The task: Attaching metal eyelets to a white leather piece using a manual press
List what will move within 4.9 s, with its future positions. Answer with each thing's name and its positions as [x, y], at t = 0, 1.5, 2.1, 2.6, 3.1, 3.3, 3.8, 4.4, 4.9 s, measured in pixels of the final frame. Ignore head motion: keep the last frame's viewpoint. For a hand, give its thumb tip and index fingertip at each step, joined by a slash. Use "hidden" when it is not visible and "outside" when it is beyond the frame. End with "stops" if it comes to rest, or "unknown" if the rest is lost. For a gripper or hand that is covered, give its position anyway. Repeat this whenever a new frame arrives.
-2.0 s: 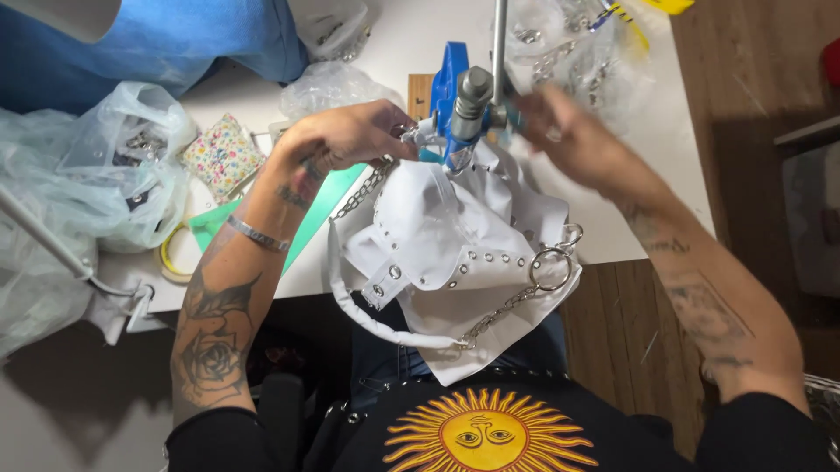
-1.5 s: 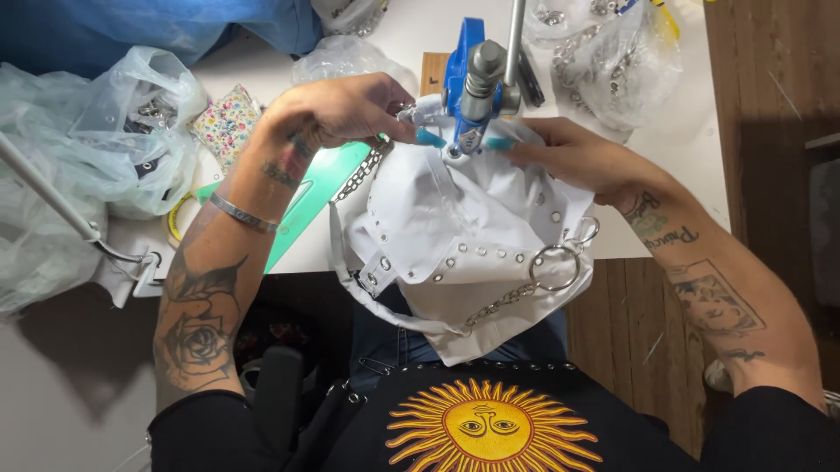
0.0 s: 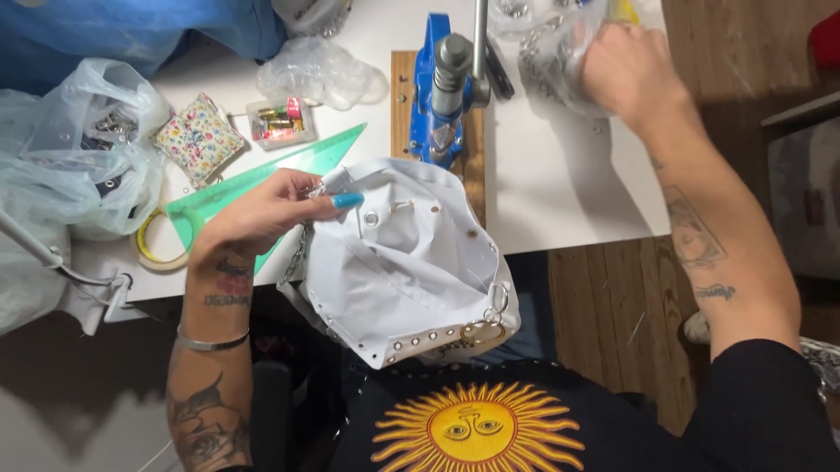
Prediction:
white leather bag with chain strap: [409, 260] [387, 266] [392, 267] [401, 259] [396, 265] [393, 265] [392, 267] [410, 293] [421, 274]
small metal eyelet: hidden hidden hidden [522, 167] [488, 152] [473, 145] [430, 160] [430, 160] hidden
left hand: [338, 203]/[347, 211] [343, 208]/[336, 223] [349, 206]/[333, 226] [347, 203]/[343, 213] [345, 205]/[340, 214] [339, 209]/[334, 218] [341, 209]/[347, 219] [397, 278]/[387, 220] [386, 202]/[377, 211]
right hand: [593, 60]/[580, 48] [454, 142]/[449, 139] [495, 133]/[495, 122] [545, 175]/[532, 164] [512, 171]/[539, 168] [475, 151]/[477, 141] [461, 159]/[466, 135] [440, 230]/[448, 216] [476, 174]/[482, 205]

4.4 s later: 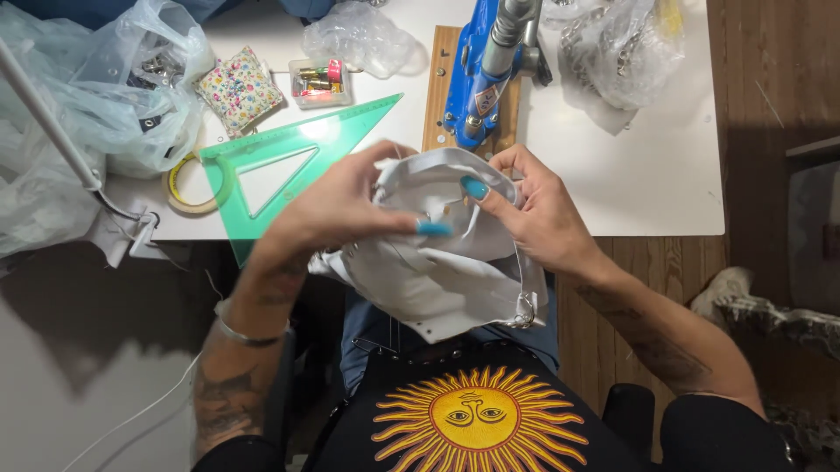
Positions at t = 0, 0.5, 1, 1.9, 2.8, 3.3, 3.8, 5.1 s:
white leather bag with chain strap: [440, 249] [450, 236] [466, 214] [479, 193] [474, 189] [473, 188] [469, 188] [462, 189]
left hand: [432, 228]/[425, 176] [425, 161]/[414, 170] [443, 117]/[436, 125] [447, 108]/[464, 85] [450, 104]/[461, 86] [453, 100]/[466, 82] [448, 102]/[456, 82] [443, 109]/[448, 89]
right hand: [477, 191]/[485, 180] [517, 143]/[519, 173] [521, 100]/[527, 148] [539, 78]/[557, 110] [648, 9]/[655, 23] unknown

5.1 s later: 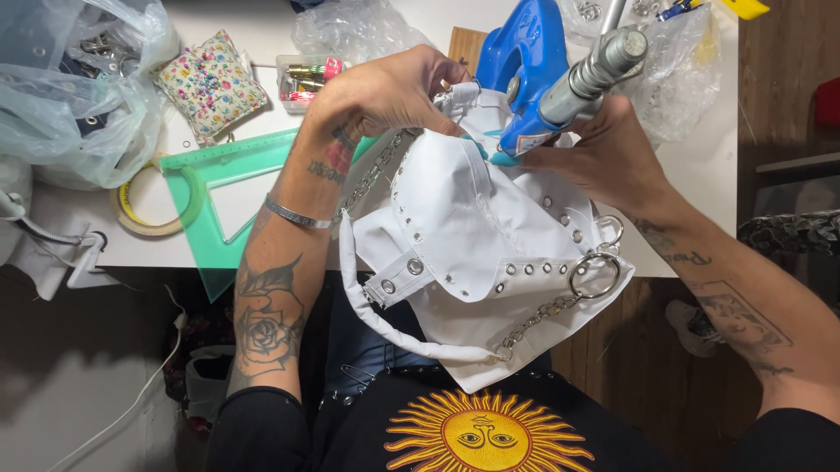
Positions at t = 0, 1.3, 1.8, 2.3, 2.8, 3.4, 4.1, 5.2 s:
white leather bag with chain strap: [483, 239] [484, 240] [477, 239] [489, 239] [504, 240] [498, 241] [497, 235] [485, 239]
left hand: [465, 141]/[470, 117] [467, 141]/[474, 118] [469, 139]/[468, 118] [467, 136]/[475, 108] [480, 134]/[504, 109] [477, 134]/[505, 108] [481, 140]/[502, 111] [471, 140]/[476, 118]
right hand: [507, 161]/[510, 131] [509, 158]/[508, 142] [531, 177]/[513, 163] [576, 108]/[582, 82] [546, 158]/[543, 115] [555, 134]/[547, 119] [592, 109]/[600, 96] [523, 136]/[536, 144]

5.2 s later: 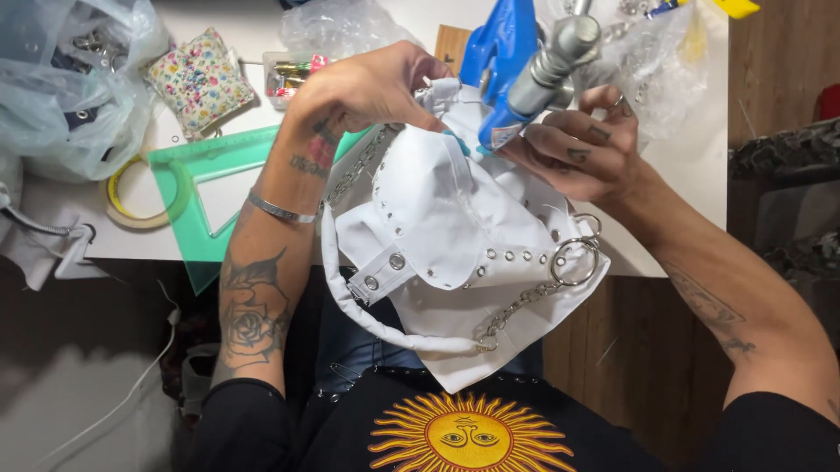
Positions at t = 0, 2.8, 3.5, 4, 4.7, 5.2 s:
white leather bag with chain strap: [462, 239] [459, 248] [460, 231] [472, 243] [471, 256] [474, 329]
metal lever of the blue press: [583, 8] [666, 147] [593, 184] [586, 95] [581, 31] [581, 31]
small metal eyelet: hidden hidden hidden hidden [486, 173] [436, 319]
left hand: [447, 141]/[453, 119] [450, 144]/[435, 120] [447, 134]/[454, 99] [455, 142]/[463, 113] [459, 176]/[472, 129] [395, 323]/[407, 279]
right hand: [496, 136]/[509, 144] outside/[811, 279] [709, 465]/[721, 435] unknown

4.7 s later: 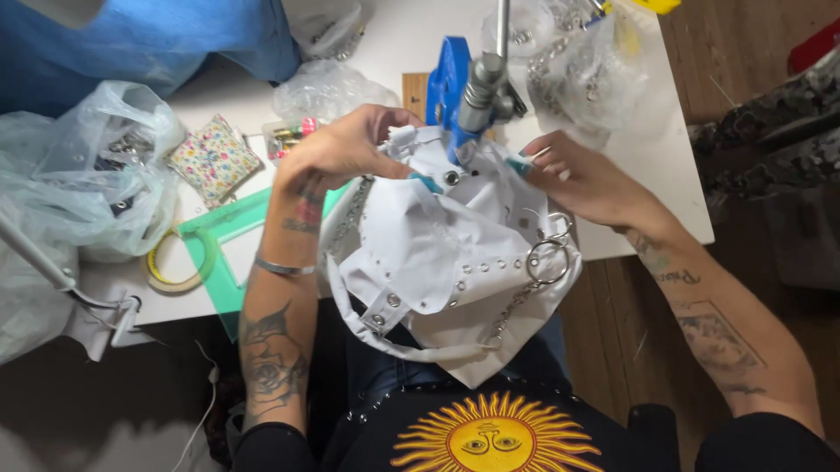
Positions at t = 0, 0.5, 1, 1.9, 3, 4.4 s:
white leather bag with chain strap: [453, 252] [460, 311] [483, 338] [512, 375] [505, 421] [513, 340]
small metal eyelet: [451, 177] [425, 307] [445, 346] [479, 388] [489, 470] hidden
left hand: [424, 183]/[429, 142] [390, 317]/[394, 277] [432, 372]/[420, 336] [455, 383]/[446, 368] outside [453, 329]/[451, 321]
right hand: [526, 167]/[530, 154] [539, 234]/[547, 254] [528, 278]/[536, 289] [561, 372]/[529, 336] [648, 455]/[621, 444] [614, 57]/[612, 49]

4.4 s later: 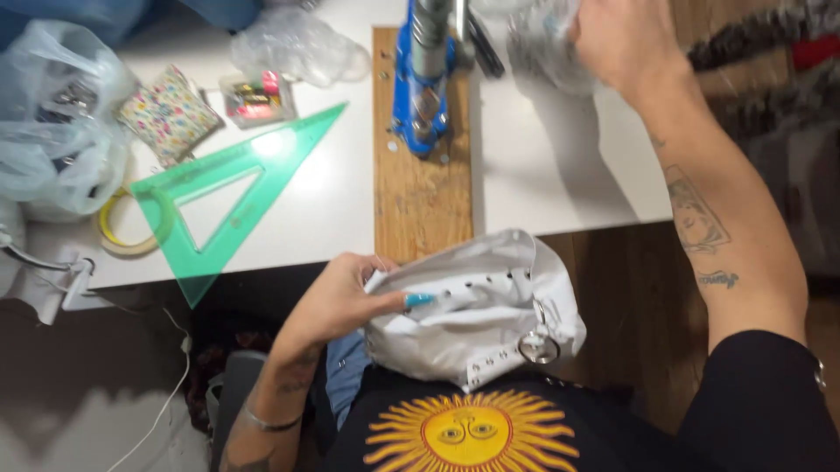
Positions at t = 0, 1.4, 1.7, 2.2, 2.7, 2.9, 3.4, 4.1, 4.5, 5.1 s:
white leather bag with chain strap: [472, 312] [463, 314] [465, 319] [465, 324] [457, 325] [458, 321] [457, 321] [422, 299] [415, 240] [415, 235]
small metal eyelet: hidden hidden hidden hidden [495, 103] [411, 128] [417, 138] [417, 138] hidden hidden
left hand: [412, 301]/[411, 293] [405, 301]/[399, 287] [409, 303]/[400, 299] [409, 311]/[405, 308] [406, 310]/[399, 303] [403, 309]/[395, 308] [398, 310]/[395, 307] [397, 277]/[386, 255] [373, 160]/[369, 148] [370, 157]/[359, 165]
right hand: [591, 24]/[590, 17] [570, 30]/[579, 32] [586, 33]/[591, 24] [573, 55]/[565, 59] [492, 104]/[493, 87] [427, 128]/[431, 104] [432, 147]/[451, 89] [464, 218]/[466, 228] [465, 134]/[471, 159] [478, 130]/[484, 153]

